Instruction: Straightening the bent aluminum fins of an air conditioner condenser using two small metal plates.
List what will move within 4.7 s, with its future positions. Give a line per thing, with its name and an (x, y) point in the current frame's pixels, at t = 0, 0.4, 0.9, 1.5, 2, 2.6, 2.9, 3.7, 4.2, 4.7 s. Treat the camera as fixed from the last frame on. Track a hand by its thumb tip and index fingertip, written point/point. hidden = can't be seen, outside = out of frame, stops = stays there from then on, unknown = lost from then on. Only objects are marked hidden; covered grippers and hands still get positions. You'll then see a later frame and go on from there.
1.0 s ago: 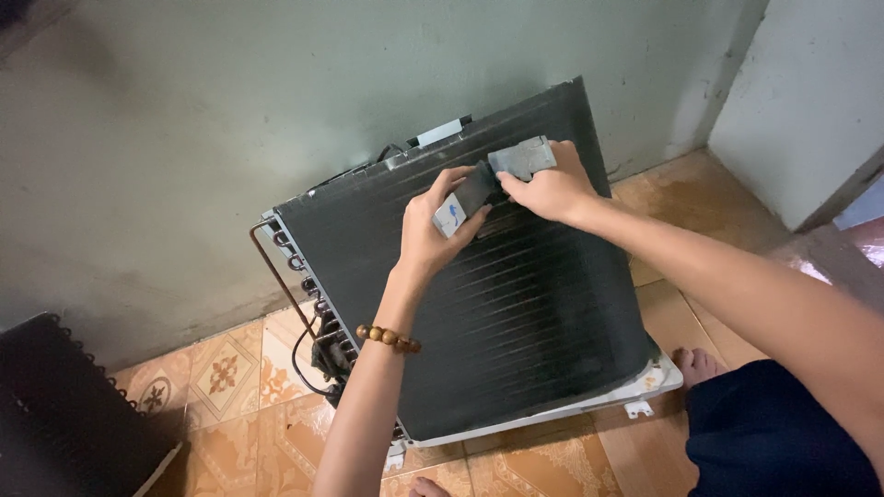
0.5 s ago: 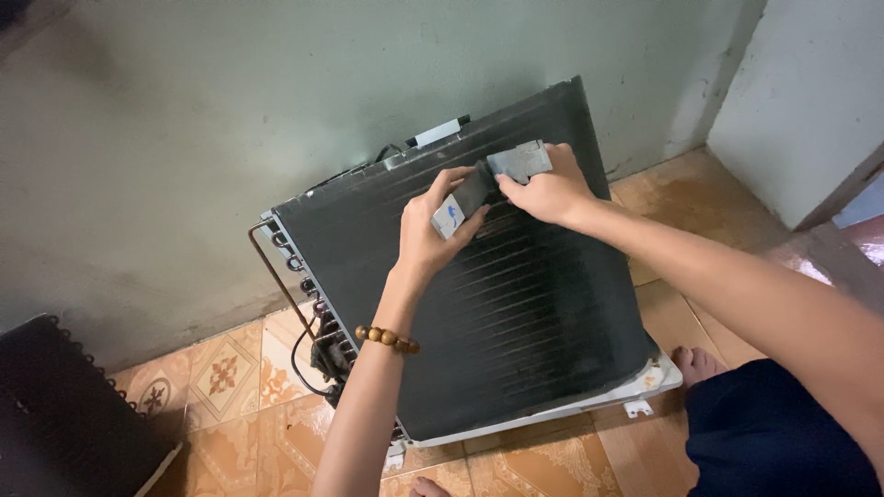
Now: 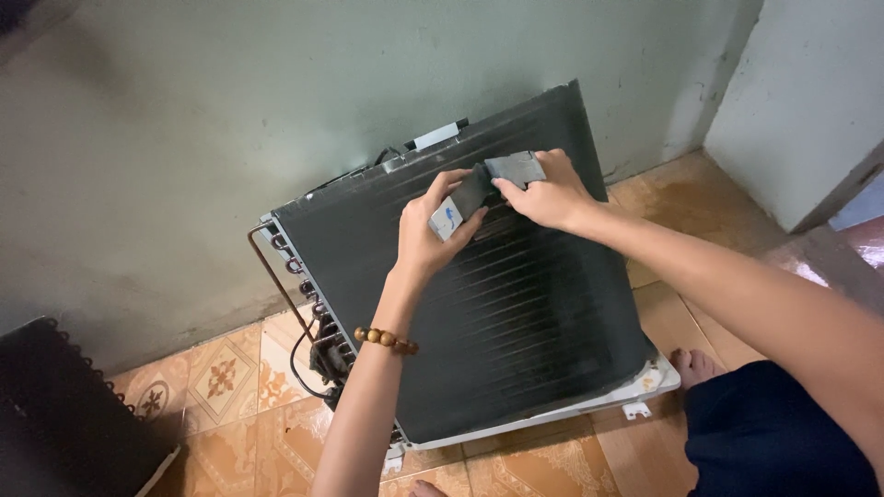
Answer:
small metal plate with blue-marked label: (460, 203) (459, 204) (460, 206) (453, 208) (437, 213) (403, 219) (397, 287) (452, 343) (480, 356) (494, 379)
small plain gray metal plate: (517, 170) (514, 171) (518, 167) (517, 171) (517, 189) (501, 231) (551, 234) (554, 291) (549, 341) (514, 329)
left hand: (482, 211)/(470, 168) (481, 211)/(470, 169) (482, 214)/(469, 172) (477, 218)/(462, 175) (458, 222)/(455, 184) (415, 214)/(413, 220) (381, 269)/(386, 285) (458, 343)/(457, 346) (487, 378)/(457, 354) (485, 380)/(477, 373)
right hand: (499, 177)/(511, 195) (498, 183)/(523, 195) (500, 174)/(511, 189) (500, 176)/(517, 190) (497, 204)/(505, 208) (510, 202)/(498, 211) (570, 227)/(562, 228) (536, 331)/(542, 317) (564, 358)/(553, 329) (522, 336)/(540, 338)

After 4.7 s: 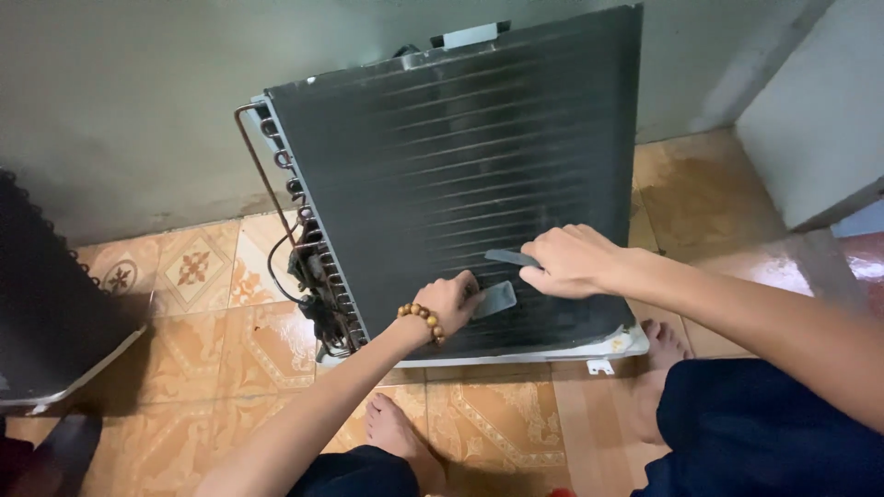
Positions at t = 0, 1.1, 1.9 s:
small metal plate with blue-marked label: (486, 302) (487, 293) (500, 281)
small plain gray metal plate: (522, 260) (539, 284) (535, 280)
left hand: (478, 302)/(470, 294) (503, 294)/(478, 305) (507, 287)/(489, 292)
right hand: (529, 268)/(546, 272) (535, 280)/(547, 270) (535, 285)/(550, 280)

